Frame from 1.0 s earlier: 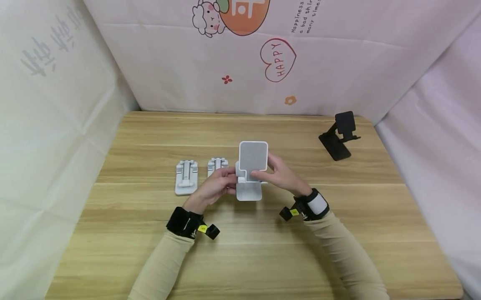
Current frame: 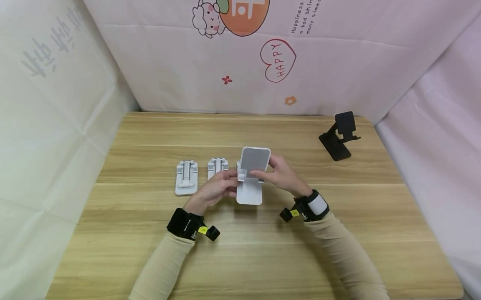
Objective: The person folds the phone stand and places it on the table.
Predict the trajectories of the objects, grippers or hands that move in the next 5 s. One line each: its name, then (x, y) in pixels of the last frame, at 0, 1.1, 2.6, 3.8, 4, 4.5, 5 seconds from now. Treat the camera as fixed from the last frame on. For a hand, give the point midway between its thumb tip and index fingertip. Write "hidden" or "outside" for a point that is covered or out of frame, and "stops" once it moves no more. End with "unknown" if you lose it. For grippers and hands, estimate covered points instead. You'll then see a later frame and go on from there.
white folding phone stand: (252, 176) (251, 177) (244, 172) stops
left hand: (249, 179) (250, 181) (241, 168) stops
right hand: (255, 166) (255, 164) (261, 162) (252, 178) (250, 179) (252, 180) (262, 163)

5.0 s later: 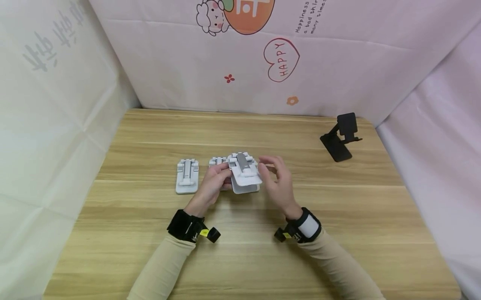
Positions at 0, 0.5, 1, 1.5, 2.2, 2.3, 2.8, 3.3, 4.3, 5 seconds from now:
white folding phone stand: (244, 172) (245, 173) (245, 173) (245, 173) (244, 174) (244, 174) (244, 175) (244, 175) (267, 172) (271, 173)
right hand: (264, 163) (262, 161) (257, 166) (258, 165) (257, 167) (257, 168) (256, 170) (256, 171) (278, 168) (282, 168)

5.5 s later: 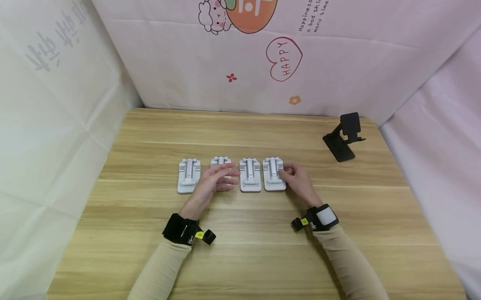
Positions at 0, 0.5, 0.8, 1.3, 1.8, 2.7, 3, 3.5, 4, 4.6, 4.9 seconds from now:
black folding phone stand: (343, 137) (343, 137) (343, 137) (343, 137) (343, 137) (342, 137) (338, 136) (317, 131) (283, 146) (256, 163) (256, 165)
left hand: (237, 168) (238, 167) (237, 166) (237, 168) (236, 169) (234, 169) (235, 168) (239, 167) (244, 163) (251, 166) (249, 166)
right hand: (284, 169) (286, 170) (286, 170) (311, 146) (354, 122) (356, 121) (353, 119) (336, 115) (300, 127) (272, 145) (271, 147)

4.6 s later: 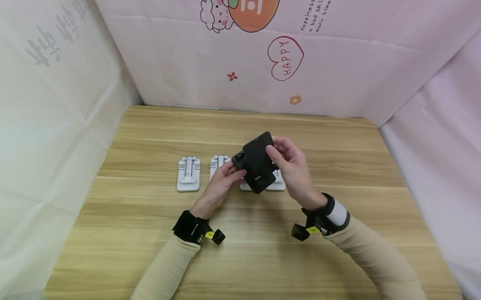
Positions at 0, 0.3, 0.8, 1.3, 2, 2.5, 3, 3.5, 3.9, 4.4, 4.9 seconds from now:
black folding phone stand: (256, 162) (256, 163) (254, 166) (253, 170) (253, 172) (253, 173) (253, 174) (254, 175) stops
right hand: (272, 144) (272, 146) (271, 150) (260, 160) (258, 163) stops

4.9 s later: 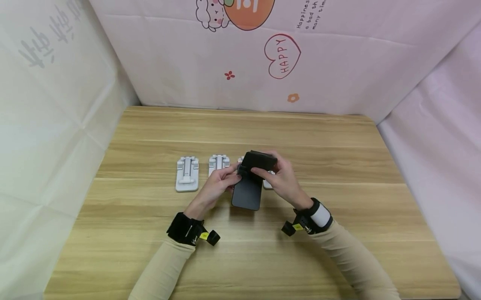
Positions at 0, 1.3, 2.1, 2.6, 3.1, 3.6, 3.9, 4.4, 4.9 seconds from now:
black folding phone stand: (251, 178) (241, 172) (241, 174) stops
left hand: (247, 170) (235, 161) (235, 162) (237, 163) (235, 163) stops
right hand: (259, 163) (268, 158) (264, 165) (261, 170) (254, 179) (249, 184) (249, 186) (248, 190) (257, 184)

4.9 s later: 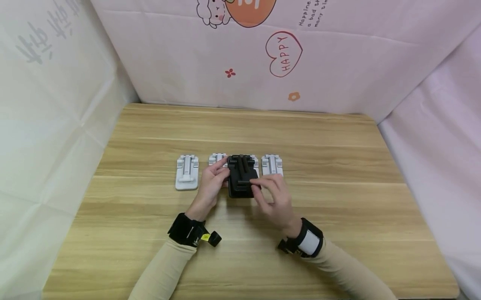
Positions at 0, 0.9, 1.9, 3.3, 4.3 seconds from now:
left hand: (233, 163) (236, 165) (241, 163) (242, 167) (243, 168)
right hand: (257, 183) (259, 171) stops

